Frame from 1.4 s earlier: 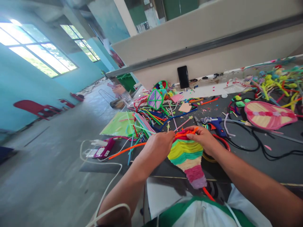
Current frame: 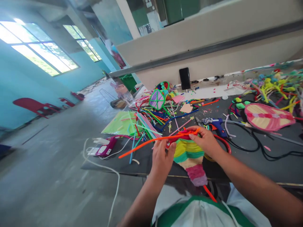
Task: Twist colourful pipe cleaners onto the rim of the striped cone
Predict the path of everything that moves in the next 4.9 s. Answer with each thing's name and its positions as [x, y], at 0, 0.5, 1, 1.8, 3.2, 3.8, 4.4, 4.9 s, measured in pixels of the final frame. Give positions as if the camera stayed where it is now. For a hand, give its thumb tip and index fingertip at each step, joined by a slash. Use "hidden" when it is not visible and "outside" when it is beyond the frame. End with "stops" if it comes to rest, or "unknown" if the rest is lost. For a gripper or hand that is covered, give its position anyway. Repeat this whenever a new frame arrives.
striped pipe cleaner cone: [190, 158] [188, 162] [182, 167] [177, 167] [193, 161] [194, 164] [197, 168] [196, 168]
orange pipe cleaner: [166, 138] [170, 141] [173, 139] [173, 126] [217, 153] [209, 153] [219, 149] [214, 154]
left hand: [174, 144]/[172, 140] [163, 126]/[176, 135] [173, 129]/[178, 141] [198, 138]/[197, 147] [198, 141]/[202, 140] [197, 146]/[203, 144] [218, 144]/[216, 149] [211, 142]/[213, 145]
right hand: [190, 135]/[187, 131] [190, 150]/[181, 139] [207, 125]/[206, 127] [152, 95]/[155, 100] [222, 153]/[219, 151] [227, 147]/[221, 141] [227, 144]/[221, 140] [229, 144]/[224, 143]

